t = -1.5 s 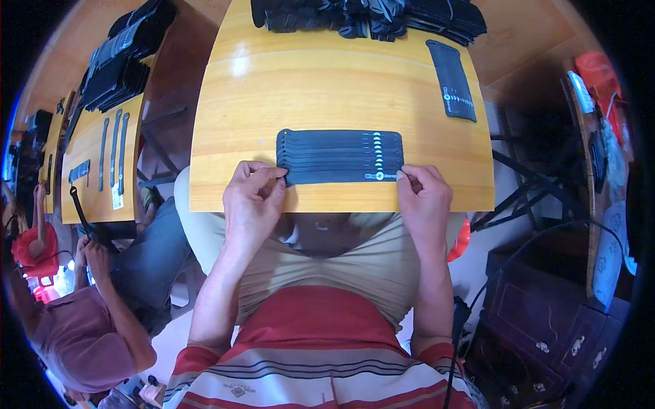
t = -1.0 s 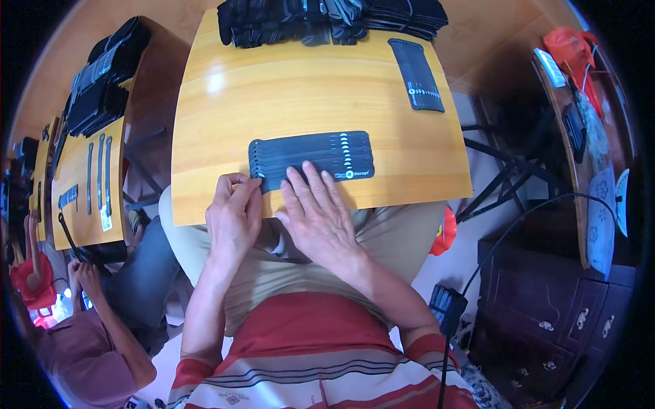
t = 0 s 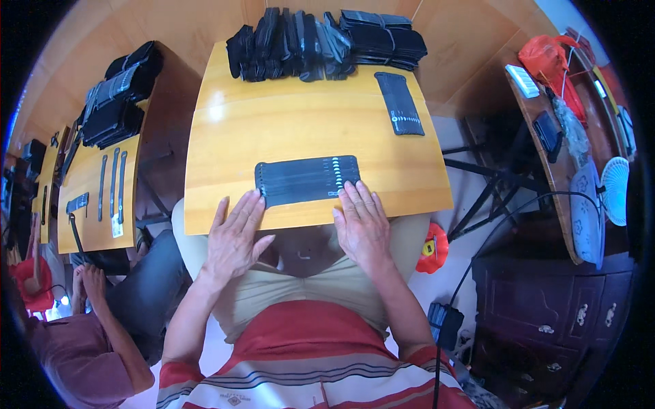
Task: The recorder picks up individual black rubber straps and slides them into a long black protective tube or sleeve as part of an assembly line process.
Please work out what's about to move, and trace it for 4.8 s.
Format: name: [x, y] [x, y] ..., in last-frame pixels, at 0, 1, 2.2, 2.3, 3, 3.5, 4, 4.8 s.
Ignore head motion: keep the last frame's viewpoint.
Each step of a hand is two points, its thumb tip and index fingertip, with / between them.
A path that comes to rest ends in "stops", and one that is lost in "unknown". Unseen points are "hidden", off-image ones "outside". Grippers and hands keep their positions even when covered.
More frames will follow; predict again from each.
sheet of joined black straps: [308, 179] [308, 179] [307, 176] [309, 176] [308, 177] [396, 122] [329, 192] [333, 197]
left hand: [271, 238]/[261, 198] [277, 238]/[265, 214] [268, 188]/[270, 187] [265, 187]/[266, 183] [256, 189]/[257, 187] [257, 194]/[256, 189] [316, 195]/[318, 198] [328, 188]/[333, 188]
right hand: [336, 211]/[344, 192] [312, 180]/[319, 151] [279, 201]/[280, 191] [279, 199]/[281, 192] [286, 188]/[290, 186] [416, 96]/[416, 122] [343, 163]/[332, 168] [342, 200]/[343, 165]

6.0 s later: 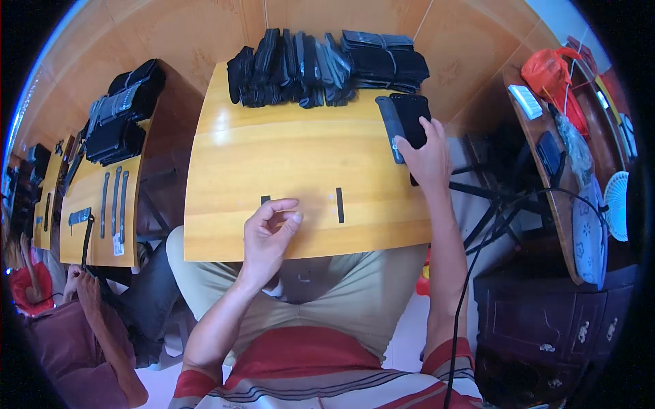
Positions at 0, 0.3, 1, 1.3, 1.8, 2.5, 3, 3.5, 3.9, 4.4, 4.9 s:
sheet of joined black straps: [413, 131] [403, 123] [412, 116] [401, 134] [323, 195] [296, 222] [298, 235] [315, 237] [309, 231] stops
sheet of joined black straps: [392, 129] [392, 129] [392, 129] [395, 129] [400, 129] [409, 180] [411, 205] [369, 206] [342, 222] [328, 228] [330, 237]
left hand: [299, 216]/[296, 204] [285, 217]/[282, 206] [305, 230]/[304, 219] [318, 216]/[316, 199] [319, 198]/[325, 191] [292, 232]/[296, 216] [291, 226]/[299, 221] [307, 223]/[319, 219] [301, 216]/[312, 207] [301, 217]/[298, 197] [301, 219]/[283, 196]
right hand: [402, 141]/[425, 119] [393, 128]/[413, 112] [411, 116]/[416, 110] [425, 132]/[412, 127] [400, 142]/[416, 134] [396, 225]/[422, 199] [417, 247]/[425, 227] [400, 243]/[396, 231] [357, 262]/[360, 237] [337, 268]/[334, 244] [330, 279]/[327, 254]

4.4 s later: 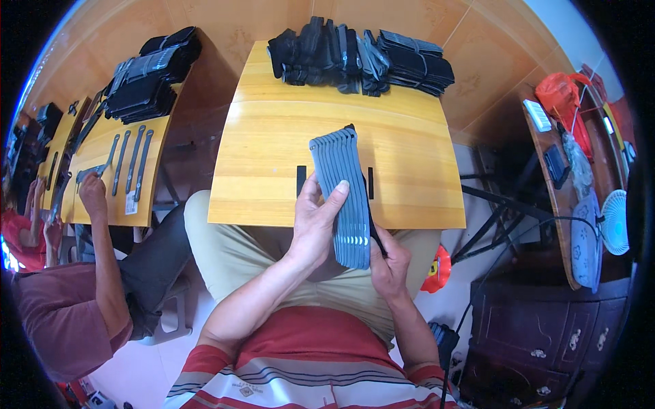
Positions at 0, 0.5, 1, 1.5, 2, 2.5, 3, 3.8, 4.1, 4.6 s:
sheet of joined black straps: [343, 197] [341, 202] [336, 199] [341, 196] [360, 179] [430, 140] [432, 130] [432, 123] [429, 114] [434, 127]
left hand: [344, 184]/[338, 168] [342, 187]/[321, 168] [334, 184]/[316, 168] [331, 176]/[332, 167] [344, 163]/[346, 159] [316, 184]/[315, 177] [308, 197]/[307, 192] [292, 193]/[293, 189] [293, 190]/[291, 188] [297, 194]/[294, 190]
right hand: [368, 239]/[366, 216] [361, 248]/[358, 225] [353, 261]/[348, 234] [376, 230]/[369, 216] [394, 207]/[387, 199] [446, 160]/[441, 159] [446, 145]/[447, 150] [446, 133]/[455, 128] [424, 120]/[431, 116] [420, 137]/[426, 129]

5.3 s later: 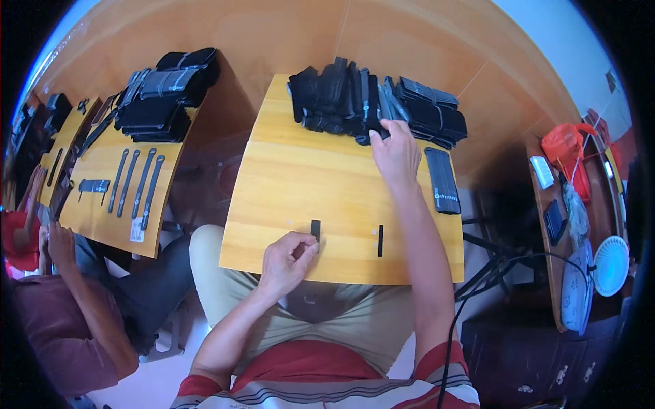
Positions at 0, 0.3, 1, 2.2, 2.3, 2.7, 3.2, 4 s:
narrow bundle of black straps: [374, 104] [374, 100] [381, 111] [294, 249] [296, 252] [297, 271] [305, 289] [299, 300]
left hand: [315, 247]/[311, 241] [317, 249]/[312, 243] [314, 248]/[310, 237] [316, 288]/[318, 275] [322, 296]/[322, 284] [328, 311]/[326, 298] [334, 329]/[334, 312] [331, 339]/[331, 320]
right hand: [375, 133]/[384, 124] [374, 126]/[379, 111] [416, 138]/[419, 127] [327, 305]/[326, 285] [325, 306]/[326, 289] [334, 317]/[334, 302] [346, 330]/[344, 320] [345, 334]/[342, 325]

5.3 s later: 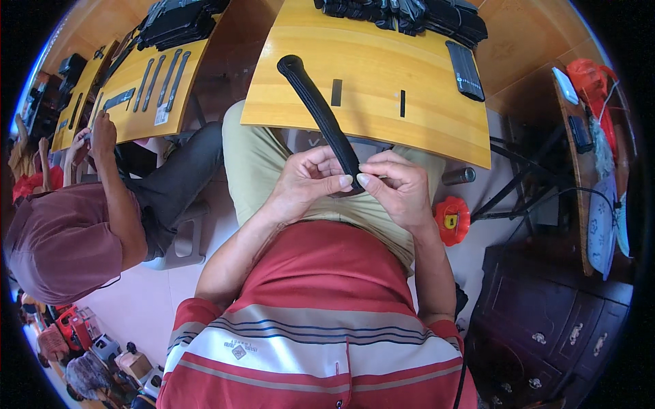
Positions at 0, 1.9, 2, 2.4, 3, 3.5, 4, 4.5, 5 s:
narrow bundle of black straps: [323, 118] [320, 119] [319, 119] [321, 122] [323, 124] [310, 119] [314, 117] [308, 115] [315, 118]
left hand: [349, 180]/[355, 149] [342, 178]/[343, 156] [341, 178]/[343, 155] [341, 182]/[343, 160] [341, 182]/[344, 163] [339, 173]/[340, 154] [338, 174]/[337, 154] [337, 170]/[336, 154] [338, 173]/[341, 158]
right hand: [363, 178]/[361, 169] [355, 178]/[352, 165] [356, 178]/[352, 165] [354, 182]/[352, 177] [351, 185]/[351, 177] [349, 177]/[348, 167] [349, 176]/[348, 163] [348, 176]/[345, 161] [350, 179]/[351, 170]

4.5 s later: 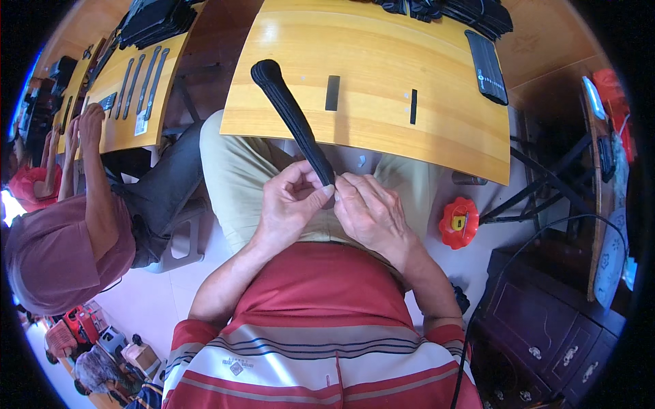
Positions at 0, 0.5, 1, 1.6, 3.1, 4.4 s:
narrow bundle of black straps: [296, 123] [305, 128] [300, 126] [297, 130] [297, 137] [320, 137]
left hand: [331, 191]/[330, 171] [331, 196]/[336, 177] [331, 190]/[332, 172] [330, 187]/[333, 164] [325, 205]/[333, 172] [337, 211]/[342, 199]
right hand: [344, 196]/[340, 181] [346, 200]/[348, 191] [344, 198]/[343, 185] [345, 194]/[344, 183] [338, 201]/[338, 191] [349, 205]/[348, 200]

